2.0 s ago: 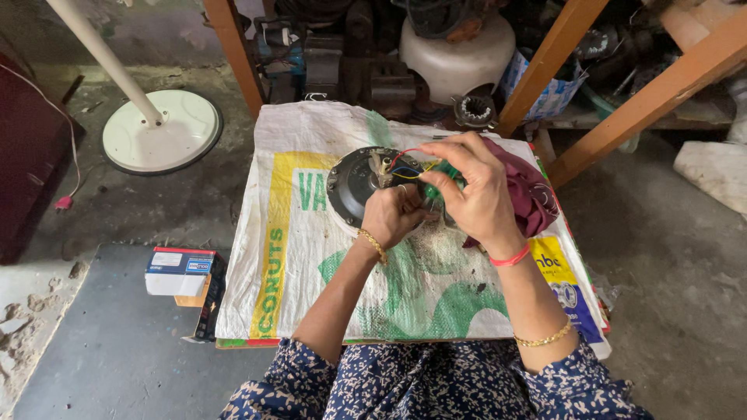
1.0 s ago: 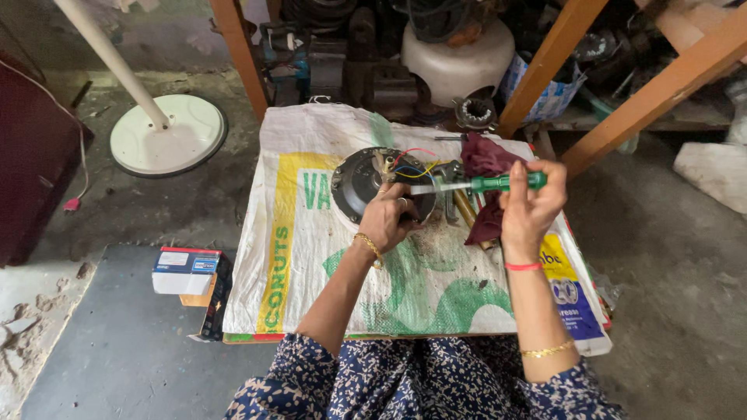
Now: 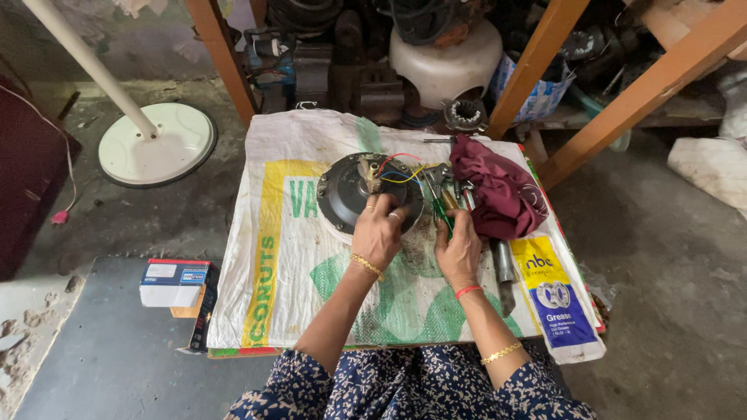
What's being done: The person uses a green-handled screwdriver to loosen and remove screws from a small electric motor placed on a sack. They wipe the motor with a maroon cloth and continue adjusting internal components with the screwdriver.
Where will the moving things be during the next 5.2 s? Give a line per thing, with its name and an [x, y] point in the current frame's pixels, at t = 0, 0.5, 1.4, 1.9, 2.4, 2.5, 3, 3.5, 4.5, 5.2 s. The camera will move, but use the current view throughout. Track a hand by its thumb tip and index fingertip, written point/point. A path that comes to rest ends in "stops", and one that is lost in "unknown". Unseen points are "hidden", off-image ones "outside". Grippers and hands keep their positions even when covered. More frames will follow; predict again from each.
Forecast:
green-handled screwdriver: [439, 208] [436, 204] [442, 211] [419, 213] [397, 210] [395, 210] [386, 204] [387, 208] stops
left hand: [397, 223]/[407, 210] [368, 204]/[338, 174] [384, 229]/[354, 199] [377, 249]/[356, 213] stops
right hand: [442, 220]/[451, 214] [441, 222]/[450, 215] [443, 222]/[454, 215] [430, 192]/[445, 172] [397, 192]/[410, 168] [393, 192]/[406, 167] [379, 166]/[388, 175] [382, 165]/[387, 186] [376, 199]/[384, 178] [380, 202]/[379, 186]

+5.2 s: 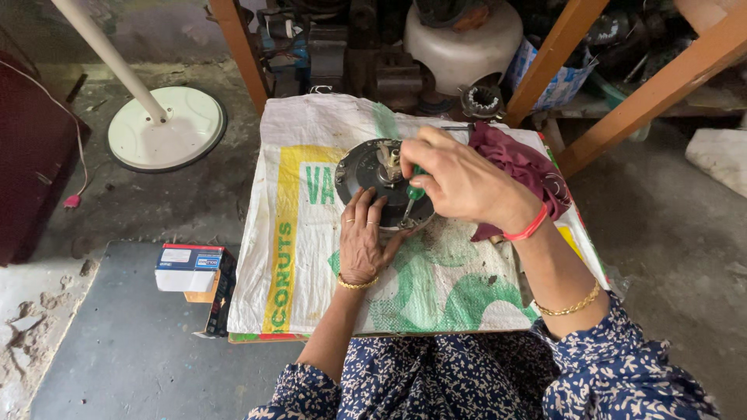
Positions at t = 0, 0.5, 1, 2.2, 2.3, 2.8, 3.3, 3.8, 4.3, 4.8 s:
left hand: [406, 231]/[381, 195] [405, 231]/[381, 196] [407, 231]/[381, 196] [406, 231]/[382, 196] [406, 231]/[382, 196] [408, 230]/[382, 195] [407, 231]/[383, 196] [403, 235]/[403, 199] [407, 230]/[403, 216] [406, 230]/[401, 217]
right hand: [414, 183]/[414, 167] [411, 183]/[419, 164] [400, 166]/[427, 153] [395, 189]/[416, 148] [401, 174]/[434, 145] [407, 185]/[417, 149] [428, 172]/[424, 151] [398, 176]/[427, 153] [399, 192]/[413, 149] [402, 199]/[405, 160]

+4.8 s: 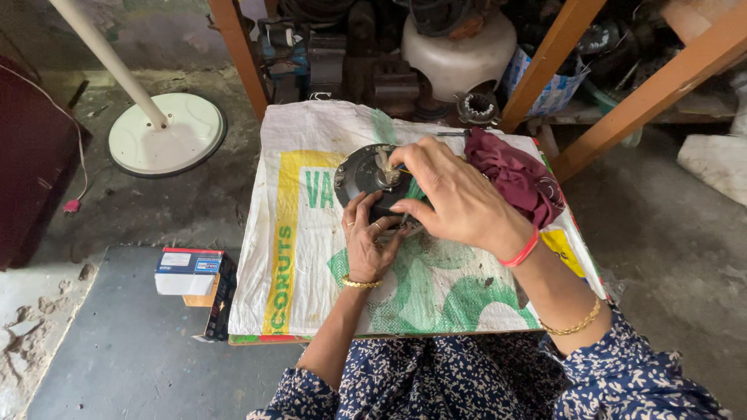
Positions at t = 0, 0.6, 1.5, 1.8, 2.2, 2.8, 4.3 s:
green-handled screwdriver: [414, 195] [418, 192] [419, 200] [424, 201] [465, 190] stops
left hand: [405, 232]/[399, 220] [405, 232]/[399, 218] [405, 230]/[399, 218] [406, 230]/[401, 217] [405, 229]/[402, 215] [417, 223]/[399, 219] [386, 176]/[380, 171]
right hand: [401, 201]/[404, 163] [397, 200]/[414, 154] [426, 197]/[418, 173] [413, 192]/[428, 161] [487, 185]/[489, 172] [463, 213]/[478, 202] [462, 213]/[476, 202]

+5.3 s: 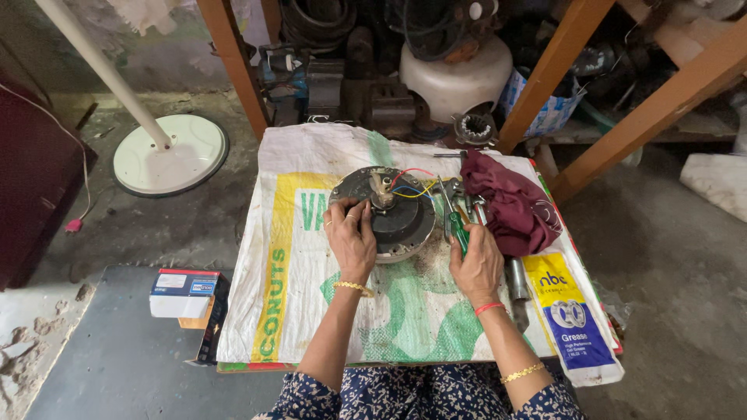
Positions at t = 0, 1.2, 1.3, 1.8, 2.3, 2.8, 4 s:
left hand: [367, 208]/[365, 201] [349, 225]/[323, 216] [343, 220]/[322, 209] [337, 187]/[325, 183] [335, 222]/[322, 229] [336, 206]/[340, 207] [330, 200]/[334, 197]
right hand: [453, 238]/[468, 228] [467, 233]/[479, 226] [469, 233]/[480, 226] [467, 233]/[480, 228] [467, 234]/[479, 228] [467, 236]/[479, 231] [460, 206]/[476, 185]

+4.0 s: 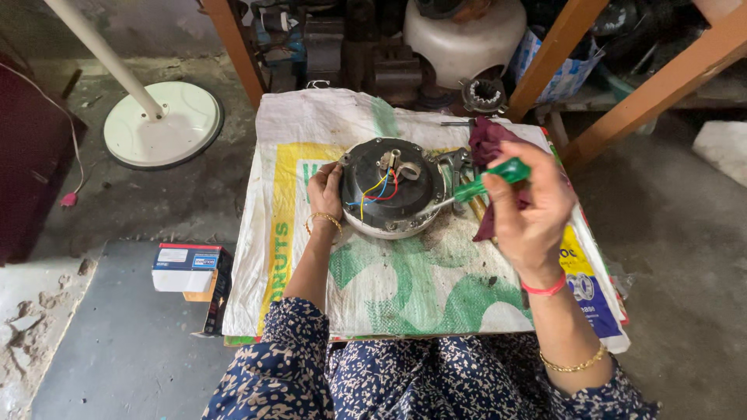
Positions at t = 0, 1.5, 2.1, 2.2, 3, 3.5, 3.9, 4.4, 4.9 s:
green-handled screwdriver: [467, 191] [434, 195] [428, 185] [431, 188] [426, 193] stops
right hand: [485, 172]/[504, 148] [438, 149]/[438, 166] [424, 137]/[440, 141] [419, 144]/[452, 143] [409, 170]/[438, 154] [405, 190]/[425, 149] [422, 197]/[417, 169] [412, 177]/[431, 159] [403, 181]/[428, 151]

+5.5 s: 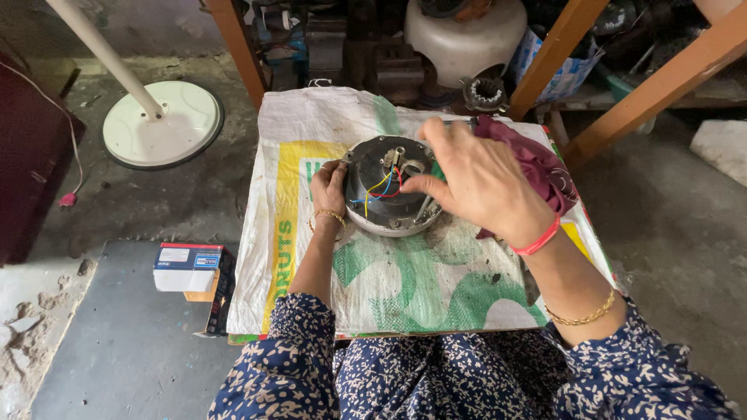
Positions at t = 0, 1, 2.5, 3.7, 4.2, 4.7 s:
green-handled screwdriver: [431, 194] [426, 182] [468, 163] [435, 172] [427, 173] [421, 179]
round black electric motor with coloured wires: [392, 186] [393, 186] [396, 168] [392, 171] stops
right hand: [408, 187]/[429, 138] [424, 175]/[419, 147] [473, 145]/[482, 123] [430, 163]/[439, 141] [409, 150]/[439, 134] [399, 172]/[423, 138]

